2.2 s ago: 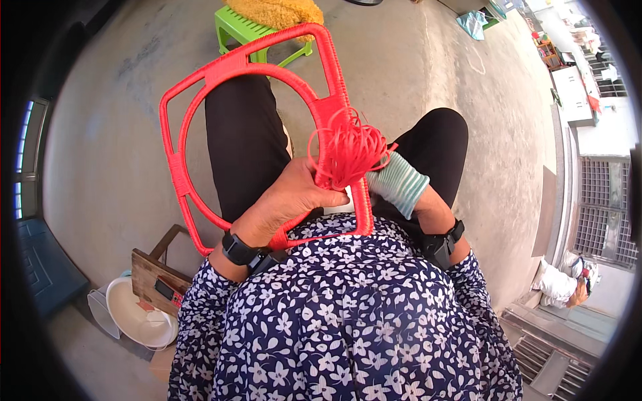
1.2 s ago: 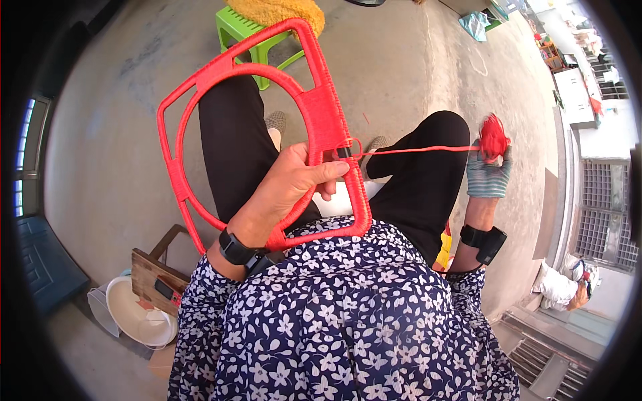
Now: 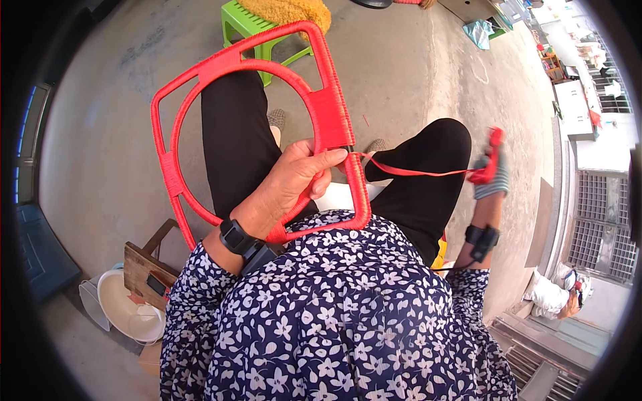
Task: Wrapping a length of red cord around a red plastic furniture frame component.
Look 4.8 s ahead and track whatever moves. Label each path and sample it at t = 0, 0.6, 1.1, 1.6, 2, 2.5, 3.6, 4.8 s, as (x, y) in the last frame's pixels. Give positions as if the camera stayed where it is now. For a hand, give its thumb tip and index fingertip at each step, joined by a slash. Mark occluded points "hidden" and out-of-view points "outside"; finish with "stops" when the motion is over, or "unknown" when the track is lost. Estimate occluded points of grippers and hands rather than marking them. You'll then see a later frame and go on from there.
bundle of red cord: (490, 160) (344, 202) (326, 165) (424, 155) (441, 162) (403, 159) (333, 118) (321, 147)
left hand: (343, 150)/(344, 158) (316, 118)/(341, 131) (313, 123)/(336, 134) (331, 140)/(340, 150) (337, 143)/(347, 154) (341, 145)/(349, 153) (330, 137)/(342, 128) (346, 178)/(349, 147)
right hand: (501, 141)/(488, 143) (356, 204)/(348, 181) (337, 179)/(336, 127) (433, 146)/(437, 139) (436, 131)/(422, 122) (418, 116)/(409, 133) (366, 142)/(364, 119) (356, 170)/(353, 164)

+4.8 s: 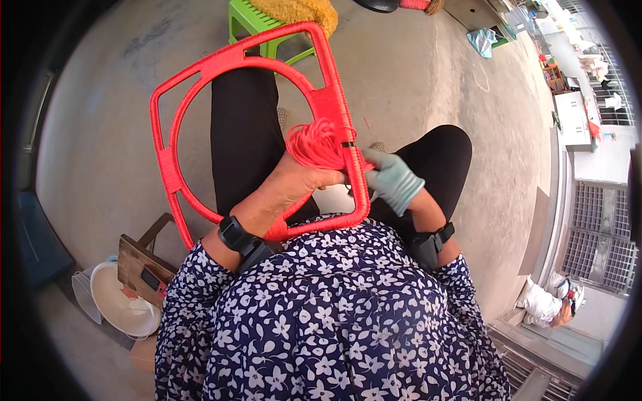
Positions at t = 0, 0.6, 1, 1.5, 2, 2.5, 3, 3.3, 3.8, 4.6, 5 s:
bundle of red cord: (323, 147) (451, 149) (386, 191) (373, 195) (512, 191) (324, 189) (327, 192) (339, 164) (489, 146) (402, 151) (409, 158)
left hand: (348, 180)/(352, 149) (349, 148)/(351, 152) (348, 150)/(349, 151) (336, 131)/(345, 144) (327, 128)/(340, 143) (314, 125)/(334, 142) (319, 134)/(338, 157) (312, 120)/(339, 127) (348, 163)/(350, 170) (342, 156)/(346, 149) (342, 153)/(344, 156)
right hand: (358, 172)/(353, 166) (485, 137)/(470, 131) (371, 157)/(368, 163) (379, 197)/(370, 181) (529, 188)/(519, 175) (336, 188)/(329, 166) (348, 192)/(352, 133) (338, 175)/(345, 144) (490, 131)/(491, 132) (428, 120)/(418, 133) (428, 116)/(425, 131)

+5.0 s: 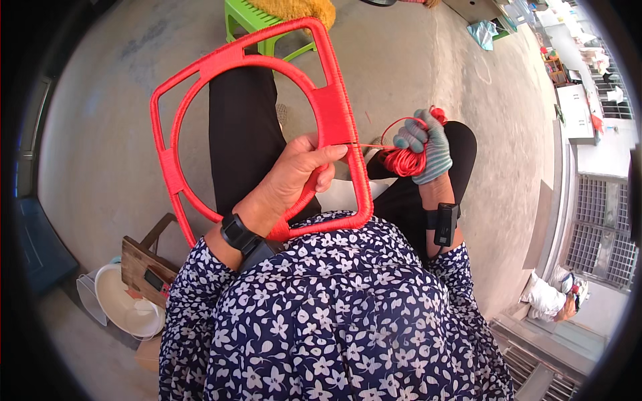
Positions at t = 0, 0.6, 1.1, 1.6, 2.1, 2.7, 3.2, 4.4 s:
red cord-wrapped furniture frame: (260, 134) (258, 133) (252, 135) (253, 134) (252, 134) (256, 132) (252, 133) (196, 115)
bundle of red cord: (411, 152) (315, 119) (326, 135) (321, 145) (449, 106) (471, 153) (395, 144) (388, 180)
left hand: (343, 148)/(344, 152) (320, 129)/(333, 135) (353, 175)/(350, 160) (337, 172)/(344, 146) (343, 173)/(351, 153) (340, 143)/(345, 147) (340, 143)/(341, 148) (162, 117)/(206, 106)
right hand: (430, 110)/(427, 125) (367, 148)/(355, 116) (376, 142)/(369, 161) (345, 176)/(337, 157) (472, 120)/(460, 111) (488, 136)/(476, 128) (387, 118)/(384, 133) (387, 185)/(361, 178)

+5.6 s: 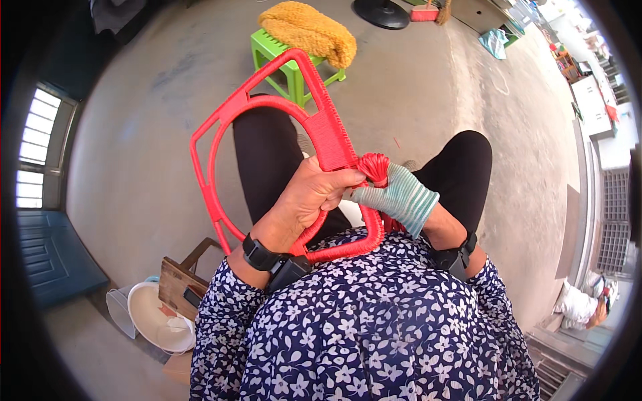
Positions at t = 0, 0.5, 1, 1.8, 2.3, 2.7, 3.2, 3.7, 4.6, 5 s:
red cord-wrapped furniture frame: (284, 162) (284, 165) (280, 166) (274, 166) (273, 168) (275, 172) (278, 168) (277, 167) (279, 168) (272, 168)
bundle of red cord: (376, 178) (396, 190) (391, 172) (396, 163) (395, 163) (395, 167) (401, 167) (429, 156) (350, 201) (352, 192)
left hand: (359, 174)/(356, 167) (347, 168)/(352, 173) (345, 170)/(352, 174) (342, 182)/(341, 168) (338, 180)/(340, 169) (348, 195)/(348, 181) (337, 175)/(331, 166) (330, 172)/(340, 166) (333, 161)/(358, 173) (336, 165)/(352, 166)
right hand: (352, 191)/(352, 184) (371, 187)/(369, 193) (365, 166)/(367, 170) (364, 169)/(369, 166) (363, 167)/(368, 164) (370, 181)/(371, 174) (381, 159)/(378, 157) (421, 133)/(417, 133) (395, 128)/(391, 112) (359, 218)/(355, 160)

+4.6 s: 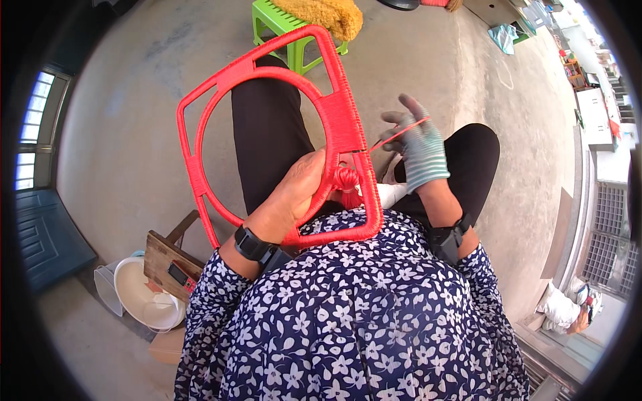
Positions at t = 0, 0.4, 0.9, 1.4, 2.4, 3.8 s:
bundle of red cord: (346, 184) (349, 175) (401, 161) (412, 133) (453, 152) (421, 164)
left hand: (333, 141)/(357, 157) (335, 147)/(351, 149) (333, 134)/(357, 138) (362, 178)/(368, 175) (356, 168)/(360, 169) (357, 160)/(361, 163)
right hand: (399, 115)/(395, 99) (355, 201)/(357, 141) (392, 168)/(394, 139) (413, 129)/(412, 116) (459, 133)/(455, 133) (436, 129)/(427, 145)

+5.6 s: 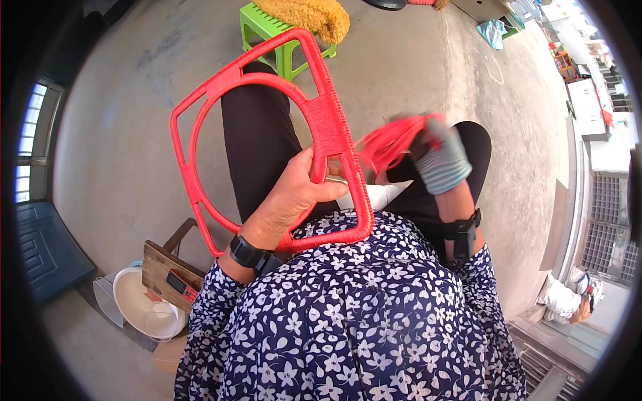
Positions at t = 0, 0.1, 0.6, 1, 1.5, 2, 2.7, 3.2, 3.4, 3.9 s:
red cord-wrapped furniture frame: (269, 147) (269, 147) (274, 148) (271, 147) (269, 150) (270, 149) (279, 144) (357, 19) (332, 12) (369, 58)
bundle of red cord: (396, 138) (465, 100) (391, 170) (417, 163) (380, 141) (393, 147) (423, 150) (443, 167) (438, 202) (401, 228)
left hand: (348, 185)/(352, 154) (345, 178)/(354, 163) (339, 158)/(344, 161) (346, 159)/(350, 162) (348, 163)/(348, 165) (348, 154)/(350, 159) (364, 165)/(358, 164) (450, 36)/(430, 33) outside (214, 26)/(362, 36)
right hand: (434, 125)/(422, 132) (498, 113)/(487, 121) (373, 155)/(363, 155) (411, 132)/(410, 149) (341, 152)/(351, 158) (378, 120)/(387, 135) (401, 129)/(406, 140) (463, 134)/(440, 129) (431, 208)/(415, 193) (372, 252)/(362, 233)

